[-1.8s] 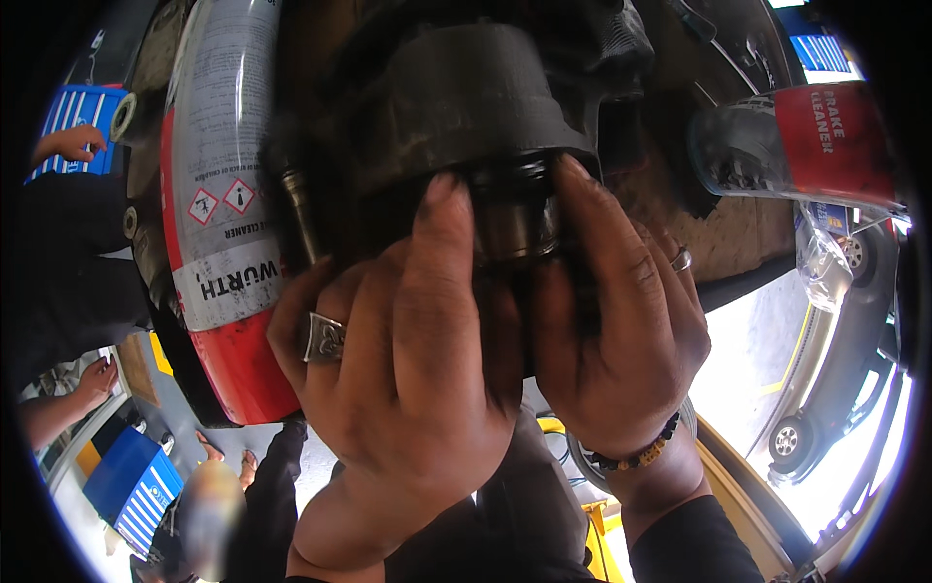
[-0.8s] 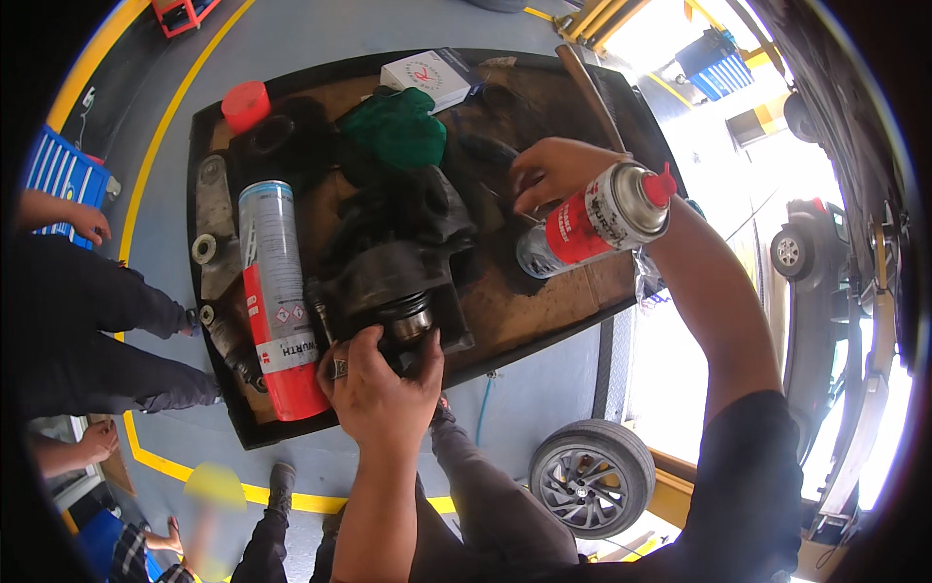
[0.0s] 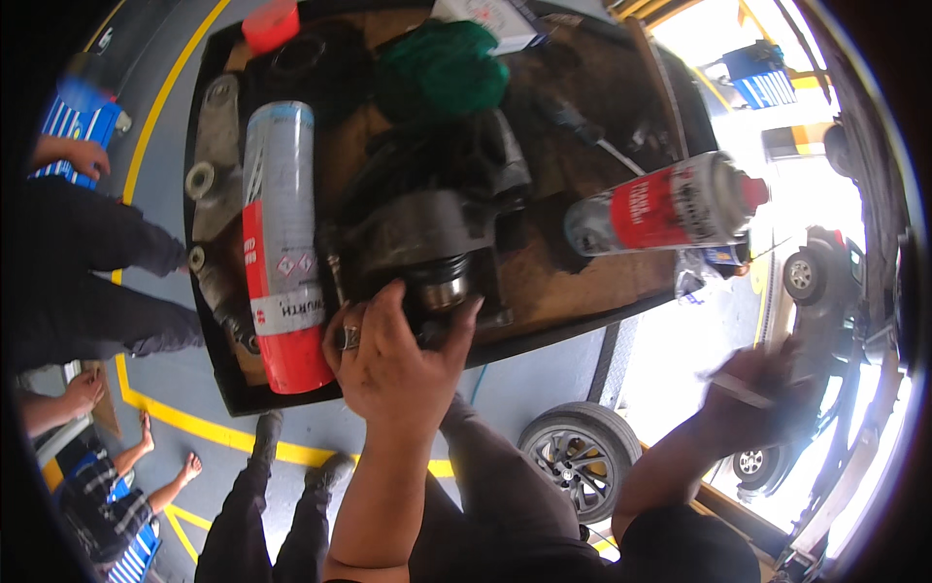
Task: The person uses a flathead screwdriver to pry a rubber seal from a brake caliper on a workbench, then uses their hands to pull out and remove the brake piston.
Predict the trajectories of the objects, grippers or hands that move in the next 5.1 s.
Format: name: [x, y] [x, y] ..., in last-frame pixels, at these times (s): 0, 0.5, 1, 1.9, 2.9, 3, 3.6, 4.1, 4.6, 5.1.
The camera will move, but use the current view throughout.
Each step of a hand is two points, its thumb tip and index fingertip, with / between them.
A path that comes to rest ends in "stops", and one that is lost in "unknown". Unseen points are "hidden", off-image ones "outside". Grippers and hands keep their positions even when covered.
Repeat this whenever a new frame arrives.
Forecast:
flathead screwdriver with blue-black handle: [757, 396] [523, 355] [509, 366] [520, 364] [541, 342] [538, 342] [529, 348] [521, 361] [510, 365] [528, 348]
shiny metal brake piston: [441, 291] [446, 292] [449, 288] [436, 280] [433, 286] [431, 285] [425, 286] [414, 291] [399, 293] [408, 291]
black rubber seal ring: [435, 270] [442, 265] [444, 260] [431, 257] [428, 262] [426, 262] [420, 263] [408, 269] [394, 270] [403, 268]
left hand: [465, 300]/[396, 279] [469, 308]/[398, 274] [430, 308]/[406, 272] [466, 296]/[396, 280] [458, 300]/[394, 274] [456, 300]/[392, 274] [447, 296]/[387, 279] [432, 302]/[379, 282] [420, 301]/[369, 280] [417, 300]/[374, 279]
right hand: [799, 387]/[798, 350] [552, 448]/[588, 368] [499, 432]/[542, 388] [500, 435]/[553, 404] [515, 396]/[579, 354] [515, 396]/[578, 353] [506, 389]/[566, 350] [504, 391]/[558, 360] [494, 395]/[550, 358] [511, 384]/[556, 338]

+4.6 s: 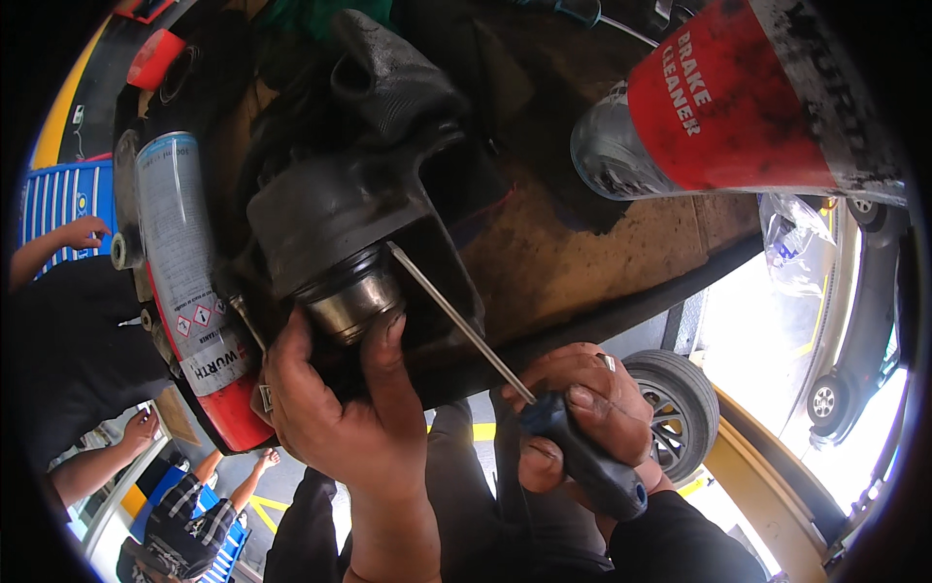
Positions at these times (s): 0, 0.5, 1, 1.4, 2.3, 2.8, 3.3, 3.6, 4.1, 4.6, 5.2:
flathead screwdriver with blue-black handle: [523, 392] [549, 366] [498, 386] [543, 372] [547, 366] [580, 404] [601, 377] [569, 359] [569, 346] stops
shiny metal brake piston: [355, 306] [367, 301] [362, 294] [377, 286] [379, 286] [378, 289] [393, 284] [405, 285] [407, 288] [401, 279] [409, 277]
black rubber seal ring: [342, 277] [355, 272] [349, 263] [362, 252] [367, 257] [367, 261] [382, 260] [394, 263] [396, 261] [385, 243] [393, 240]
left hand: [387, 311]/[312, 299] [383, 309]/[316, 297] [389, 298]/[321, 296] [405, 295]/[326, 294] [408, 295]/[327, 296] [428, 298]/[328, 300] [444, 286]/[347, 290] [450, 294]/[344, 290] [458, 295]/[346, 287] [453, 286]/[332, 288] [459, 285]/[348, 286]
right hand: [502, 432]/[574, 395] [523, 420]/[589, 353] [469, 424]/[529, 378] [527, 441]/[566, 405] [541, 432]/[582, 375] [576, 461]/[610, 424] [599, 446]/[642, 404] [570, 420]/[610, 374] [573, 432]/[606, 374] [562, 452]/[601, 393] [542, 437]/[585, 385]

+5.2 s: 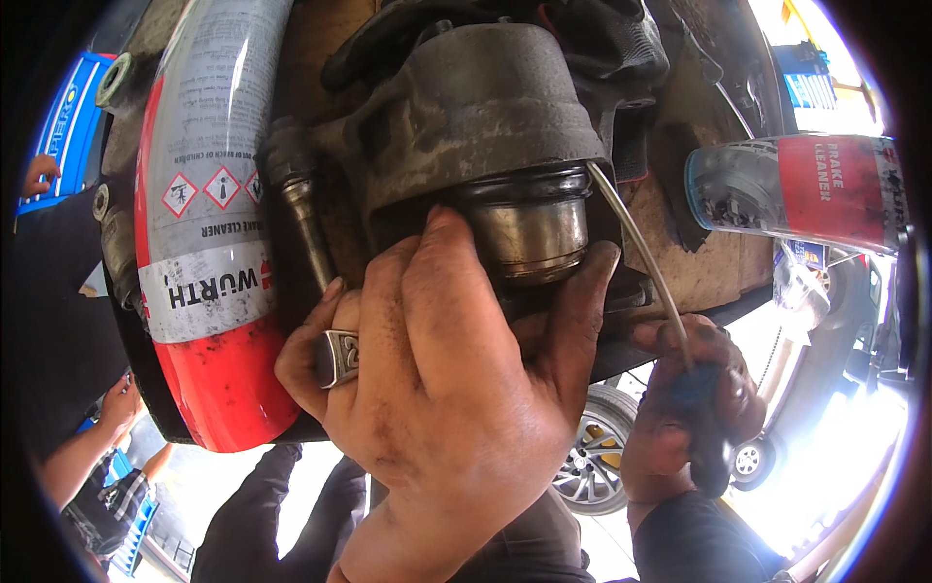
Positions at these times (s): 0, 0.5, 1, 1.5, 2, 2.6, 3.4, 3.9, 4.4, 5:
flathead screwdriver with blue-black handle: [684, 348] [704, 357] [683, 360] [700, 372] [685, 372] [672, 354] [707, 355] [730, 327] [710, 335] [694, 348]
shiny metal brake piston: [530, 238] [539, 223] [540, 223] [545, 222] [527, 228] [535, 210] [527, 221] [523, 221] [495, 218] [503, 228]
black rubber seal ring: [524, 188] [534, 170] [533, 173] [538, 173] [519, 178] [524, 163] [516, 177] [515, 176] [484, 178] [493, 195]
left hand: [570, 264]/[451, 226] [586, 249]/[456, 222] [594, 252]/[457, 232] [601, 253]/[458, 231] [595, 260]/[450, 234] [605, 237]/[447, 217] [585, 248]/[447, 232] [566, 249]/[439, 242] [547, 246]/[421, 241] [538, 253]/[428, 229]
right hand: [627, 442]/[705, 380] [684, 429]/[731, 336] [665, 410]/[701, 344] [686, 443]/[751, 366] [675, 459]/[728, 379] [662, 428]/[709, 338] [666, 421]/[722, 349] [690, 449]/[721, 296] [639, 409]/[673, 301] [630, 413]/[664, 353]

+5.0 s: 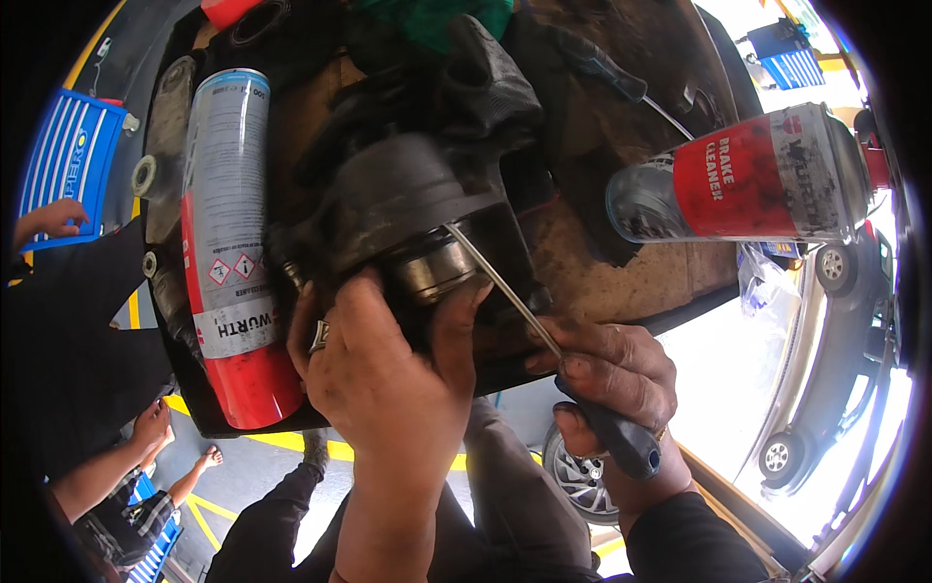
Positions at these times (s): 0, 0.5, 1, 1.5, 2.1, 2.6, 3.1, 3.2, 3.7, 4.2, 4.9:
flathead screwdriver with blue-black handle: [558, 354] [541, 365] [589, 335] [609, 366] [653, 259] stops
dark cast-metal brake caliper: [405, 194] [405, 194] [405, 194] [405, 194] [405, 194] [394, 205] [391, 213] [395, 210] [403, 203] [395, 197] [395, 191]
left hand: [466, 287]/[380, 278] [481, 287]/[383, 281] [469, 292]/[379, 275] [462, 286]/[375, 278] [486, 288]/[344, 262] [468, 277]/[354, 261] [436, 314]/[381, 289] [431, 314]/[379, 292] [386, 323]/[366, 269] [373, 312]/[358, 263] [375, 313]/[351, 280]
right hand: [552, 412]/[565, 359] [535, 398]/[527, 387] [591, 375]/[595, 322] [614, 424]/[637, 361] [664, 324]/[665, 277] [492, 301]/[490, 253] [488, 285]/[487, 261] [488, 288]/[488, 263] [491, 289]/[486, 262] [492, 279]/[482, 254] [496, 275]/[487, 247]

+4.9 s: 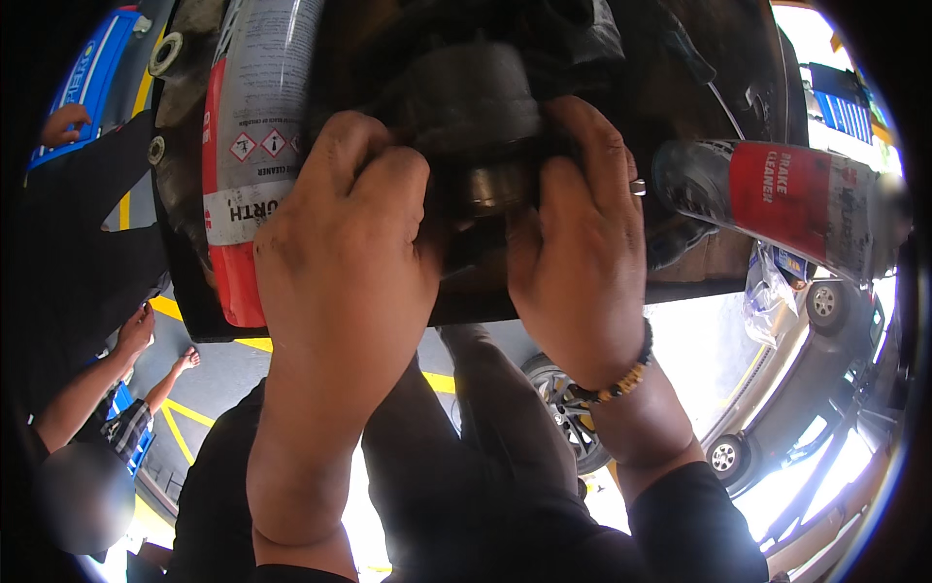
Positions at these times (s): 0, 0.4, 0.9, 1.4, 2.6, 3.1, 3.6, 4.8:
shiny metal brake piston: [488, 189] [494, 186] [486, 184] [482, 174] [565, 360] [634, 447] [763, 289] [748, 280]
black rubber seal ring: [482, 159] [489, 156] [482, 148] [479, 138] [536, 330] [621, 421] [494, 362] [499, 351]
left hand: [413, 221]/[401, 182] [420, 218]/[414, 180] [423, 212]/[399, 183] [405, 203]/[399, 159] [485, 378]/[487, 349] [576, 437]/[589, 408] [476, 386]/[474, 353] [459, 373]/[464, 345]
right hand: [543, 208]/[544, 179] [540, 210]/[538, 177] [531, 209]/[529, 183] [533, 197]/[532, 177] [580, 337]/[604, 331] [674, 431]/[678, 434] [772, 293]/[780, 288] [724, 314]/[750, 288]

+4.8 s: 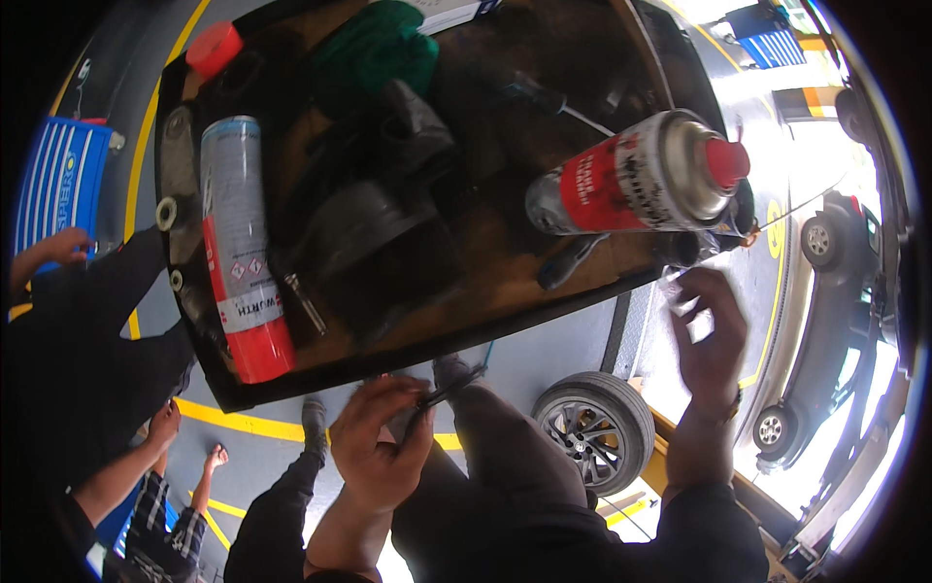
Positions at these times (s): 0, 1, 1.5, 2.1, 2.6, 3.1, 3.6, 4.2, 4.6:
black rubber seal ring: [449, 388] [409, 269] [392, 258] [398, 254] [447, 266] [425, 289] [419, 271] [444, 250] [434, 247]
dark cast-metal brake caliper: [367, 230] [367, 230] [367, 230] [367, 230] [426, 244] [404, 263] [397, 242] [418, 233] [410, 230]
left hand: [426, 410]/[416, 387] [371, 294]/[370, 283] [352, 286]/[346, 268] [362, 283]/[360, 271] [390, 290]/[374, 238] [371, 313]/[345, 257] [354, 298]/[338, 241] [394, 260]/[382, 240] [368, 270]/[389, 235]
right hand: [657, 304]/[671, 272] [429, 327]/[432, 279] [429, 326]/[404, 274] [433, 313]/[411, 269] [479, 330]/[450, 282] [461, 345]/[432, 300] [450, 331]/[419, 287] [445, 318]/[444, 296] [436, 313]/[441, 288]

